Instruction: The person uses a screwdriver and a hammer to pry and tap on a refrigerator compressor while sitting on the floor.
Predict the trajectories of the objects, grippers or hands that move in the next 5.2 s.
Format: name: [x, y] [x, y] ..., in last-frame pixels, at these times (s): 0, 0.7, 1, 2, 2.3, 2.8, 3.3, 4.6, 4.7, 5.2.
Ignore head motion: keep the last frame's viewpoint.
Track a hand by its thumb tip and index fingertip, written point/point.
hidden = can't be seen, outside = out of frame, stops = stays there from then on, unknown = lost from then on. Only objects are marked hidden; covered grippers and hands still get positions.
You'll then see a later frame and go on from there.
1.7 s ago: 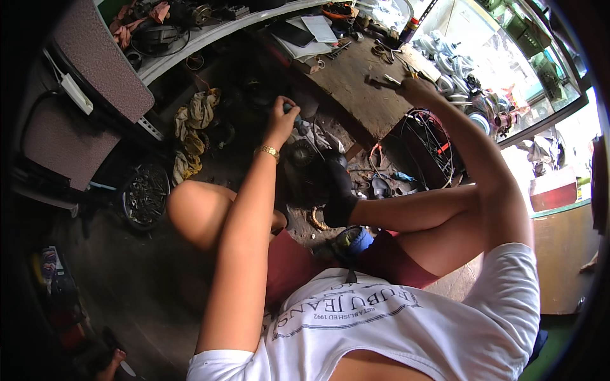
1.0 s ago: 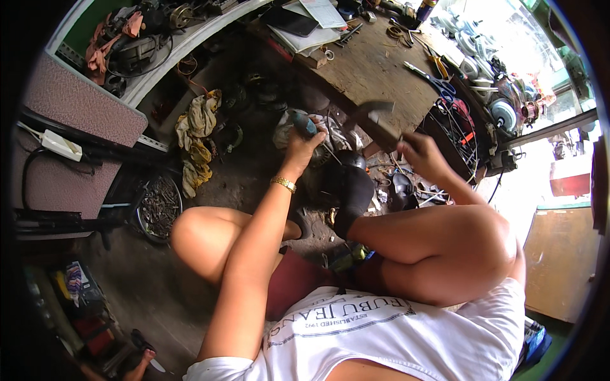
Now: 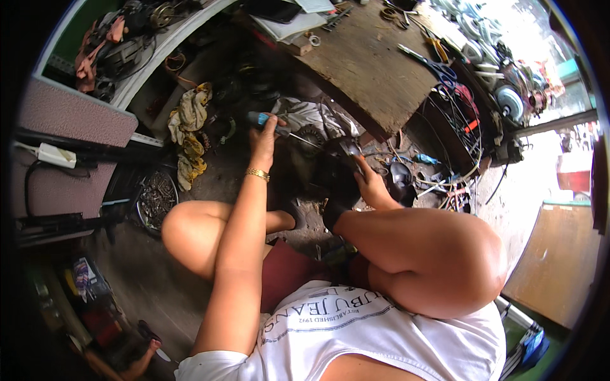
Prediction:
claw hammer: [356, 158] [354, 156] [354, 158] [382, 129] [388, 139] [354, 155] [356, 125] [347, 86] [332, 156] [337, 130]
blue-handled screwdriver: [284, 131] [289, 135] [284, 135] [280, 135] [285, 138] [283, 144] [282, 144] [286, 146] [294, 144] [286, 146]
left hand: [275, 117]/[274, 117] [282, 119]/[279, 119] [280, 122]/[278, 123] [269, 125]/[266, 130] [268, 127]/[266, 135] [266, 134]/[256, 137] [263, 136]/[257, 139] [267, 139]/[267, 139] stops
right hand: [356, 174]/[356, 155] [353, 169]/[355, 153] [351, 168]/[351, 154] [386, 149]/[387, 134] [392, 157]/[392, 142] [364, 169]/[361, 150] [367, 140]/[361, 124] [342, 113]/[346, 116] [324, 166]/[329, 170] [334, 152]/[346, 143]

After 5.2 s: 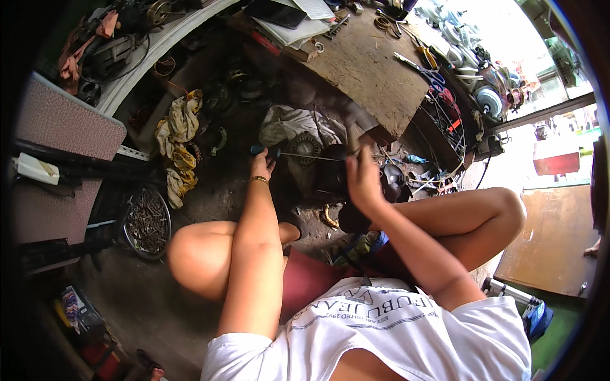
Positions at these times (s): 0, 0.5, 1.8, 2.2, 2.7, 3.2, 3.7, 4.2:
claw hammer: [353, 135] [338, 155] [334, 110] [344, 100] [386, 82] [434, 98] [400, 111] [401, 100]
blue-handled screwdriver: [284, 154] [293, 152] [281, 153] [281, 155] [287, 155] [278, 142] stops
left hand: [268, 147]/[267, 147] [274, 145]/[272, 145] [266, 148]/[251, 146] [265, 150]/[252, 150] [272, 149]/[256, 163] [323, 177]/[294, 168] [296, 169]/[272, 154] [294, 172]/[273, 157]
right hand: [351, 157]/[361, 147] [343, 163]/[357, 156] [338, 128]/[343, 136] [340, 125]/[341, 129] [394, 108]/[382, 114] [442, 126]/[430, 125] [414, 132]/[416, 124] [409, 125]/[412, 117]

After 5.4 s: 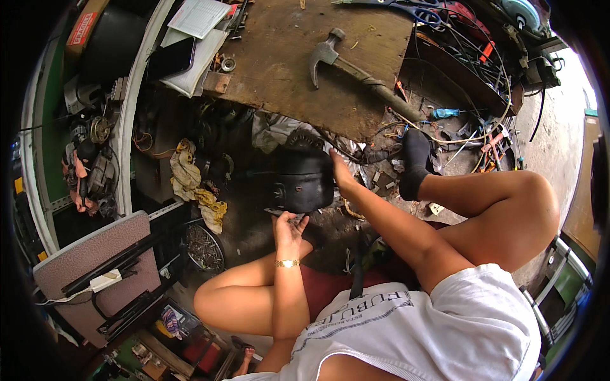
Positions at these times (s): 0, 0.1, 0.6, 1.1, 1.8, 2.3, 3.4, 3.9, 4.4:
black refrigerator compressor: [302, 179] [289, 178] [286, 161] [284, 162] [282, 159] [284, 157] [285, 168] [278, 169] [272, 157]
left hand: [291, 213]/[289, 207] [281, 210]/[279, 204] [266, 188]/[263, 183] [263, 185]/[261, 182] [260, 185]/[255, 175] [248, 188]/[262, 177] [245, 193]/[247, 183] [262, 185]/[256, 171] [249, 166]/[247, 154]
right hand: [332, 150]/[328, 153] [322, 148]/[319, 151] [325, 178]/[326, 166] [327, 163]/[330, 160] [300, 130]/[301, 130] [293, 127]/[293, 126] [295, 129]/[295, 126] [277, 139]/[278, 139] [272, 122]/[272, 121]

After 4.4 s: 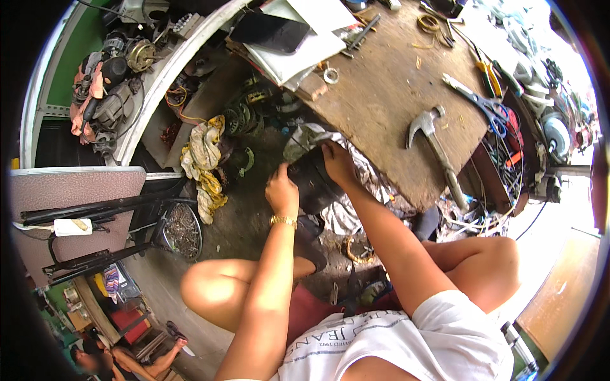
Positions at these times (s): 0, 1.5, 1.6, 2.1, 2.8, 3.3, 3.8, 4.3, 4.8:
blue-handled screwdriver: hidden hidden [276, 169] [306, 167] [401, 256] [399, 246] [404, 241] [420, 229] [411, 234]
black refrigerator compressor: [315, 179] [322, 198] [327, 202] [344, 219] [373, 219] [377, 210] [375, 221] [379, 225] [372, 207]
left hand: [283, 175]/[287, 162] [303, 220]/[280, 202] [313, 231]/[287, 215] [360, 247]/[330, 231] [355, 245]/[332, 229] [395, 245]/[384, 241] [402, 251]/[402, 251] [405, 251]/[405, 257] [381, 246]/[376, 241]
right hand: [324, 144]/[323, 142] [343, 170]/[343, 166] [334, 162]/[336, 156] [278, 139]/[295, 124] [411, 259]/[412, 259] [410, 262]/[412, 252] [416, 266]/[408, 252] [434, 247]/[434, 240] [426, 260]/[427, 240]

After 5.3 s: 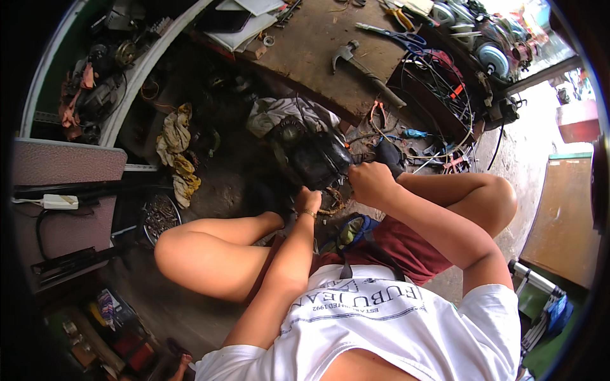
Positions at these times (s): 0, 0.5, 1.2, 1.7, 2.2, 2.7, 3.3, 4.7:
blue-handled screwdriver: [351, 171] [340, 194] [360, 181] [378, 164] [353, 182] [358, 172] [371, 161] [345, 177]
black refrigerator compressor: [319, 160] [315, 162] [306, 176] [308, 175] [316, 165] [322, 163] [318, 162] [315, 159]
left hand: [317, 194]/[308, 193] [299, 189]/[313, 187] [288, 197]/[295, 206] [290, 195]/[294, 204] [297, 192]/[301, 197] [302, 189]/[308, 194] [298, 187]/[306, 195] [293, 185]/[300, 188]
right hand: [357, 190]/[357, 185] [338, 201]/[343, 194] [361, 183]/[363, 179] [381, 165]/[380, 166] [353, 195]/[354, 188] [366, 192]/[362, 178] [388, 174]/[385, 161] [336, 188]/[342, 180]

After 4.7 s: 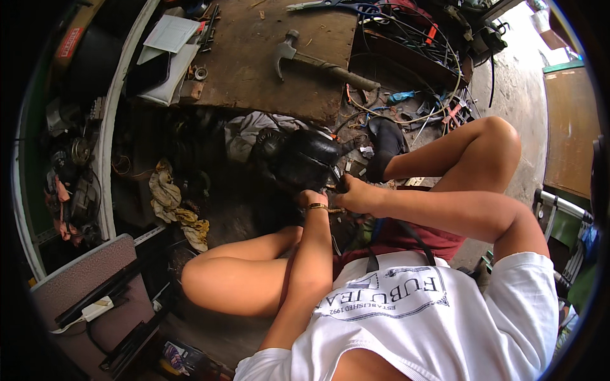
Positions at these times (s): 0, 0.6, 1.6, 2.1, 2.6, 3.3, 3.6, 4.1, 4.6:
blue-handled screwdriver: [340, 182] [343, 179] [362, 192] [365, 184] [371, 187] [364, 189] [365, 189] [361, 197] [349, 205]
left hand: [295, 195]/[303, 193] [261, 164]/[262, 164] [266, 164]/[262, 163] [268, 161]/[263, 159] [261, 161]/[260, 159] [257, 161]/[254, 159] [256, 162]/[253, 160] [260, 153]/[258, 150] [259, 154]/[251, 156]
right hand: [334, 201]/[338, 185] [345, 204]/[347, 183] [376, 215]/[369, 192] [374, 200]/[372, 183] [393, 199]/[378, 186] [378, 199]/[374, 187] [384, 202]/[383, 196] [375, 221]/[380, 211] [338, 208]/[346, 212]

